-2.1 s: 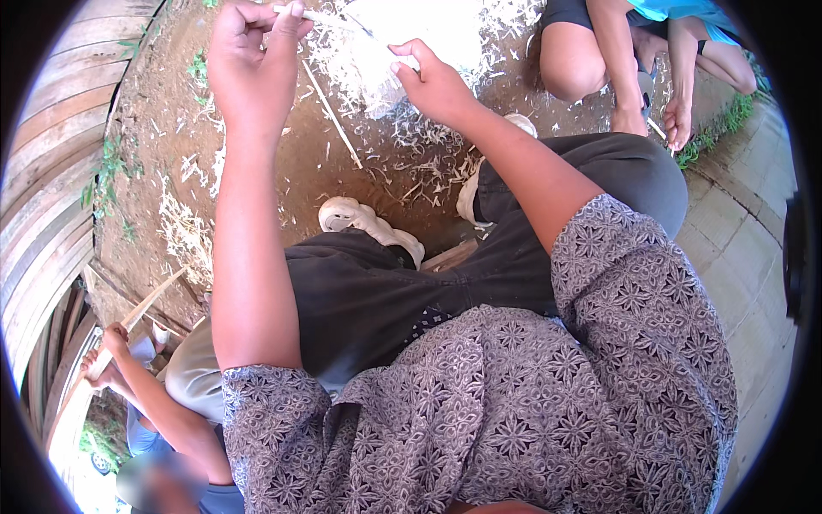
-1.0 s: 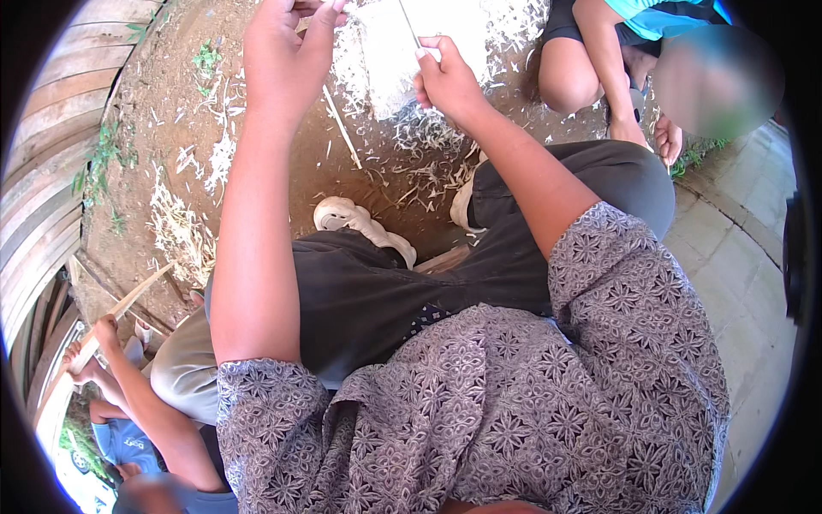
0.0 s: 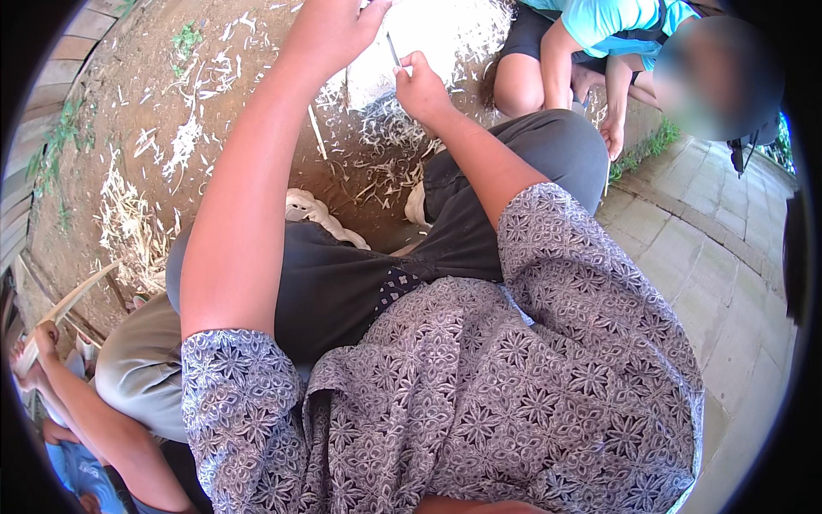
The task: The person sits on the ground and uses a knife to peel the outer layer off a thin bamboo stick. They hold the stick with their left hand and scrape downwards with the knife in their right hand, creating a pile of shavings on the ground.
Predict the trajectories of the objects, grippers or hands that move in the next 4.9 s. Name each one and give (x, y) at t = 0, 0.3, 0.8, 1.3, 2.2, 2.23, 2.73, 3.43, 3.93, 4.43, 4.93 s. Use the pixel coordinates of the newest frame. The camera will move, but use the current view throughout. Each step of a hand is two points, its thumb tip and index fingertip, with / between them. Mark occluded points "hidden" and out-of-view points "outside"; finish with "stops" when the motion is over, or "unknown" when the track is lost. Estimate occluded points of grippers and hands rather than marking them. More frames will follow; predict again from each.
small knife with wooden handle: (398, 64) (395, 48) (399, 44) (402, 68) (406, 82) (407, 82) (384, 23) (390, 52) (380, 28) (384, 24) (398, 60)
right hand: (394, 70)/(403, 66) (388, 53)/(400, 48) (392, 54)/(404, 52) (400, 73)/(407, 71) (399, 79)/(407, 74) (402, 86)/(411, 81) (384, 30)/(391, 21) (387, 61)/(397, 52) (378, 39)/(389, 30) (378, 39)/(387, 30) (394, 72)/(403, 66)

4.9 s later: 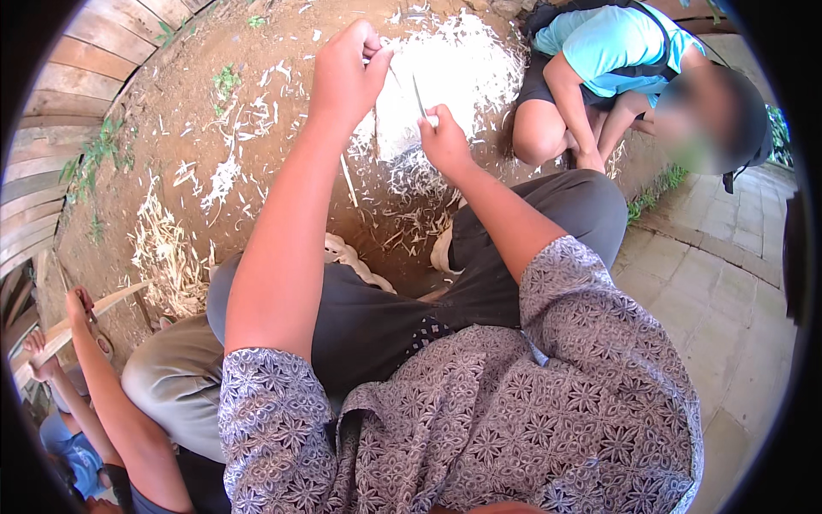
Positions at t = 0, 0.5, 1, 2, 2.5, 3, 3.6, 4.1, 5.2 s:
small knife with wooden handle: (424, 114) (420, 108) (411, 86) (409, 90) (430, 123) (410, 95) (424, 105) stops
thin bamboo stick: (394, 75) (399, 81) (402, 79) (399, 73) (369, 47) (397, 74) (372, 49) (402, 76) (391, 42)
left hand: (392, 54)/(374, 53) (395, 54)/(377, 53) (404, 55)/(386, 55) (394, 47)/(372, 51) (356, 50)/(335, 57) (387, 50)/(367, 50) (362, 51)/(342, 54) (400, 55)/(380, 52) (381, 47)/(363, 54)
right hand: (420, 126)/(429, 121) (418, 115)/(425, 106) (406, 96)/(416, 87) (406, 99)/(412, 97) (432, 128)/(436, 123) (407, 102)/(413, 98) (424, 112)/(430, 107) (416, 108)/(422, 102) (433, 117)/(430, 116)

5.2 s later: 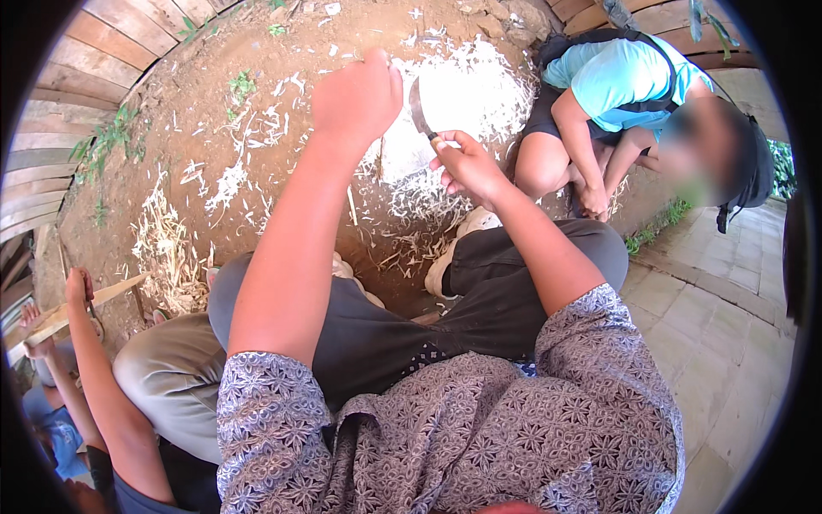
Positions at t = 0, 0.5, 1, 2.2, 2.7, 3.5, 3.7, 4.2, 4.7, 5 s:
small knife with wooden handle: (429, 132) (428, 123) (417, 135) (424, 129) (419, 117) (419, 127) (421, 132) (427, 146) (421, 143) (421, 150)
thin bamboo stick: (402, 68) (415, 84) (410, 68) (418, 78) (405, 73) (409, 89) (410, 85) (417, 90) (409, 93) (407, 98)
left hand: (392, 72)/(374, 78) (404, 73)/(388, 78) (407, 66)/(387, 72) (414, 71)/(396, 73) (403, 69)/(386, 72) (397, 70)/(385, 75) (398, 67)/(384, 73) (406, 67)/(390, 76) (400, 65)/(381, 76) (398, 70)/(380, 79)
right hand: (437, 145)/(435, 143) (433, 146)/(438, 126) (423, 157)/(427, 143) (429, 153)/(434, 133) (421, 145)/(428, 126) (422, 151)/(429, 134) (422, 150)/(430, 132) (429, 158)/(436, 142) (417, 155)/(425, 140) (423, 155)/(431, 140)

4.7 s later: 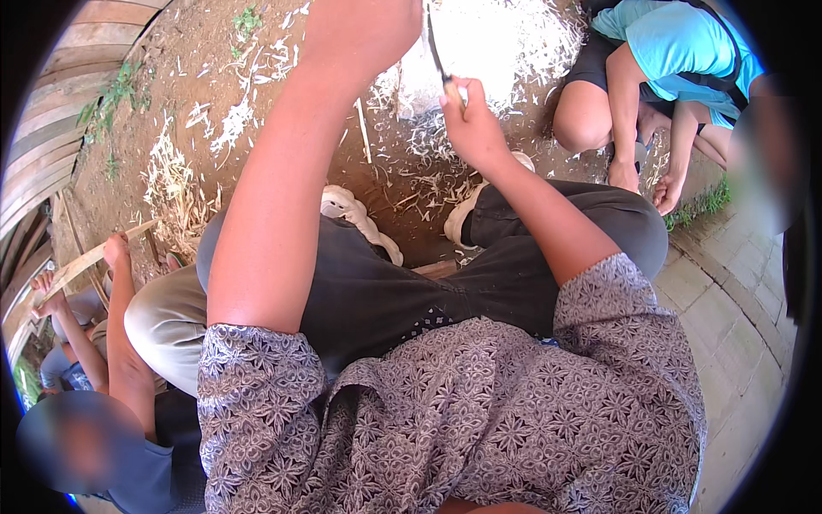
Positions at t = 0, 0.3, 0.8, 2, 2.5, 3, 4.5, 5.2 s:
small knife with wooden handle: (444, 77) (444, 86) (455, 83) (451, 50) (443, 80) (454, 93) (439, 74) (452, 100)
left hand: outside outside/(389, 2) outside/(404, 1) outside/(403, 3) outside/(385, 4) outside/(403, 10) outside/(383, 4) outside/(391, 8)
right hand: (439, 90)/(450, 74) (446, 91)/(457, 75) (458, 101)/(467, 86) (448, 81)/(460, 64) (447, 102)/(457, 86) (456, 106)/(466, 88) (441, 95)/(453, 82) (449, 110)/(459, 94)

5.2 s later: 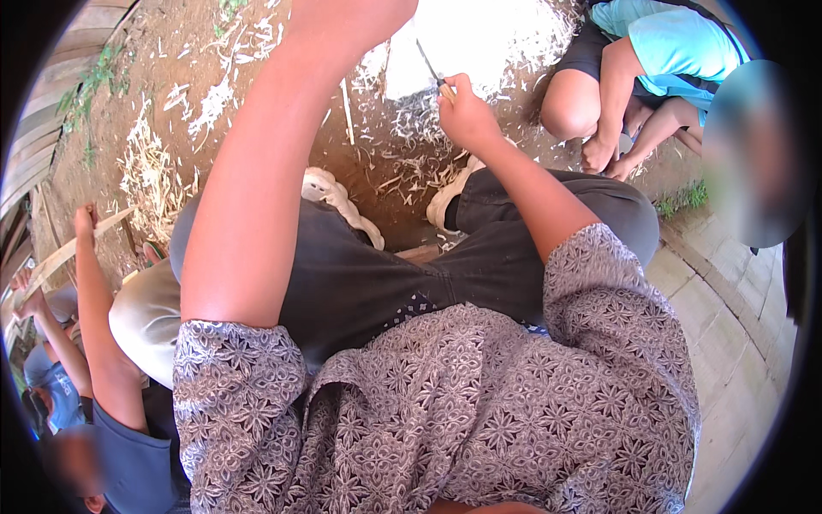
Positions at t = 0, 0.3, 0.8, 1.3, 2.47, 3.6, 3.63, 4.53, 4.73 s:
small knife with wooden handle: (439, 81) (435, 78) (436, 74) (448, 67) (420, 40) (427, 45) (423, 38) (433, 53) (429, 33)
thin bamboo stick: hidden hidden (403, 6) outside outside outside outside outside outside
right hand: (436, 91)/(446, 76) (440, 91)/(447, 75) (437, 89)/(446, 76) (454, 80)/(459, 67) (422, 55)/(422, 39) (426, 54)/(431, 39) (426, 48)/(429, 33) (429, 48)/(432, 38) (419, 49)/(420, 40)

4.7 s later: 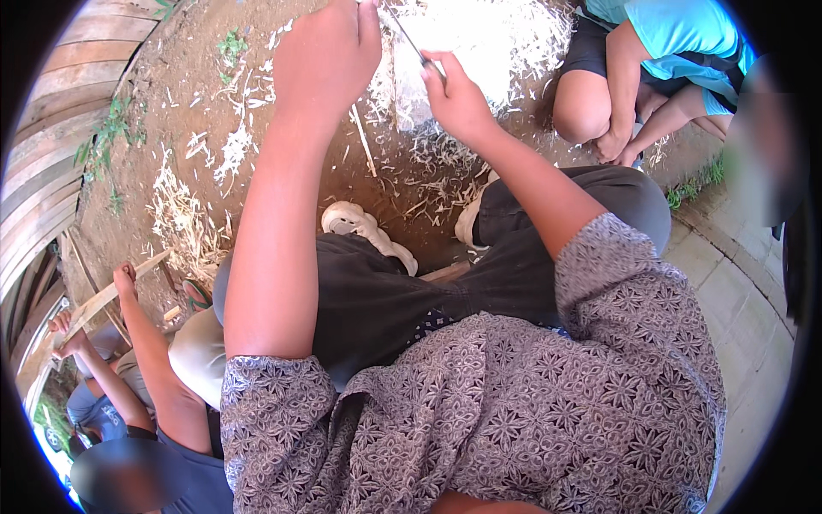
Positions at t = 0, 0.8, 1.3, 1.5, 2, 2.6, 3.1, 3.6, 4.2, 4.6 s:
small knife with wooden handle: (424, 60) (431, 72) (433, 63) (425, 69) (426, 71) (431, 73) (436, 78) (431, 77) (416, 69) (408, 63)
thin bamboo stick: (384, 12) (372, 21) (372, 18) (373, 16) (373, 16) (384, 21) (387, 19) (380, 28) (366, 24) (366, 26)
left hand: (357, 10)/(339, 31) (356, 17)/(340, 35) (352, 13)/(344, 29) (351, 14)/(345, 31) (355, 13)/(347, 29) (366, 19)/(356, 30) (367, 19)/(356, 33) (359, 20)/(351, 32) (348, 18)/(337, 36) (349, 19)/(337, 37)
right hand: (418, 79)/(417, 69) (432, 83)/(433, 68) (432, 74)/(433, 59) (427, 81)/(428, 64) (424, 81)/(423, 63) (426, 82)/(424, 66) (432, 89)/(430, 72) (434, 90)/(429, 73) (418, 84)/(413, 65) (413, 77)/(407, 59)

